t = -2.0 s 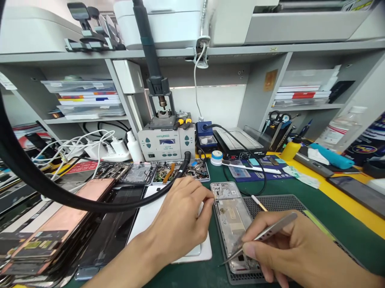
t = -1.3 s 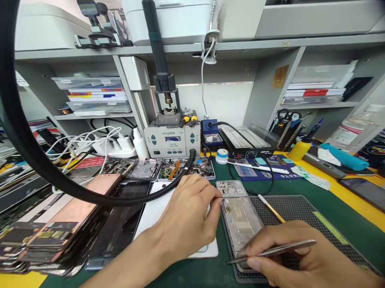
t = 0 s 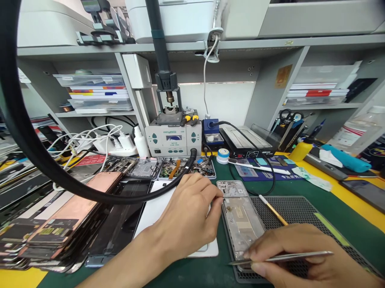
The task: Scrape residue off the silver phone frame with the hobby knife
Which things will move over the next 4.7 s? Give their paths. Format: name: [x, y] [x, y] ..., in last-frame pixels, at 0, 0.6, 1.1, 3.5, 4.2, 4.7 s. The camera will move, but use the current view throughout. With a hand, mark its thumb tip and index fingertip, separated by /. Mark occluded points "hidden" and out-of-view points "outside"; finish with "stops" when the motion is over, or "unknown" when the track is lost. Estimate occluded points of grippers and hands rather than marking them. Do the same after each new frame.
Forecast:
silver metal tweezers: hidden [281, 212] [283, 201] hidden [272, 171] [276, 185]
left hand: [217, 197]/[222, 203] [232, 239]/[238, 232] [248, 207]/[236, 202] unknown

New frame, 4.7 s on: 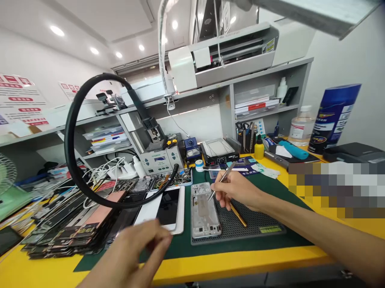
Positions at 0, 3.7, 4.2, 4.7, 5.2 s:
silver metal tweezers: [222, 180] hidden [188, 218] [188, 213] [189, 215]
gold-handled hobby knife: [236, 213] [225, 199] [222, 199] [216, 197] [216, 197]
right hand: [204, 186]/[204, 188] [204, 209]/[217, 213] stops

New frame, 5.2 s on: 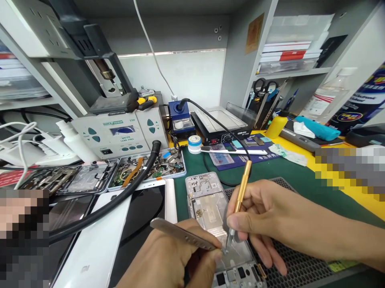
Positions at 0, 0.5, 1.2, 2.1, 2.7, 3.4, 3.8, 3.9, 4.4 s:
silver metal tweezers: [187, 236] [185, 240] [196, 237] [199, 235] [201, 233] [198, 230] [197, 231] [197, 231] [203, 228]
gold-handled hobby knife: [239, 204] [244, 206] [242, 206] [242, 208] [242, 208] [243, 207] [245, 208] stops

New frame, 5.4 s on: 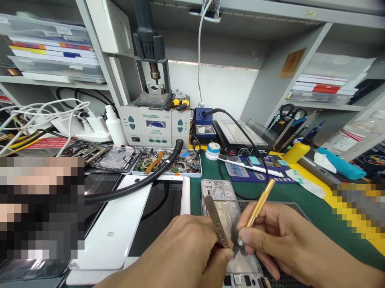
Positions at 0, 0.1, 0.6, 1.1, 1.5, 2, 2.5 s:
silver metal tweezers: [218, 226] [218, 225] [214, 227] [214, 232] [213, 232] [210, 228] [208, 236]
gold-handled hobby knife: [253, 217] [253, 217] [257, 220] [270, 226] [268, 226] [260, 222] [271, 230]
left hand: [219, 254]/[221, 279] [219, 252]/[219, 277] [216, 249]/[218, 273] [217, 251]/[225, 269] [218, 250]/[229, 272] [218, 247]/[230, 277] [213, 253]/[225, 269]
right hand: [229, 239]/[240, 241] [229, 239]/[240, 241] [229, 236]/[241, 240] [236, 246]/[251, 255] [235, 241]/[250, 253] [231, 241]/[243, 245] [230, 236]/[249, 252]

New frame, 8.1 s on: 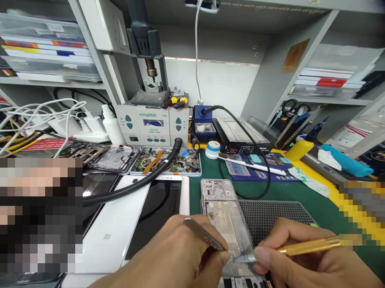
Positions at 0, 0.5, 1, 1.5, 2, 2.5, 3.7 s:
left hand: [212, 250]/[228, 274] [222, 253]/[233, 267] [217, 251]/[232, 272] [212, 252]/[228, 277] [212, 250]/[227, 273] [215, 252]/[227, 273] [212, 249]/[228, 269]

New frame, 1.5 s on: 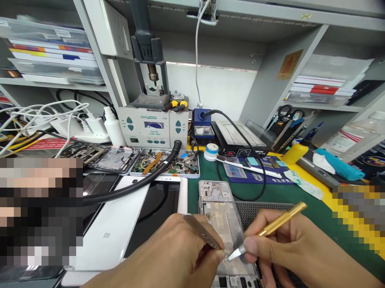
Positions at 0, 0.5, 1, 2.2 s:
left hand: [209, 251]/[223, 275] [208, 249]/[222, 271] [211, 251]/[222, 271] [208, 248]/[223, 267]
right hand: [229, 239]/[250, 249] [233, 239]/[253, 255] stops

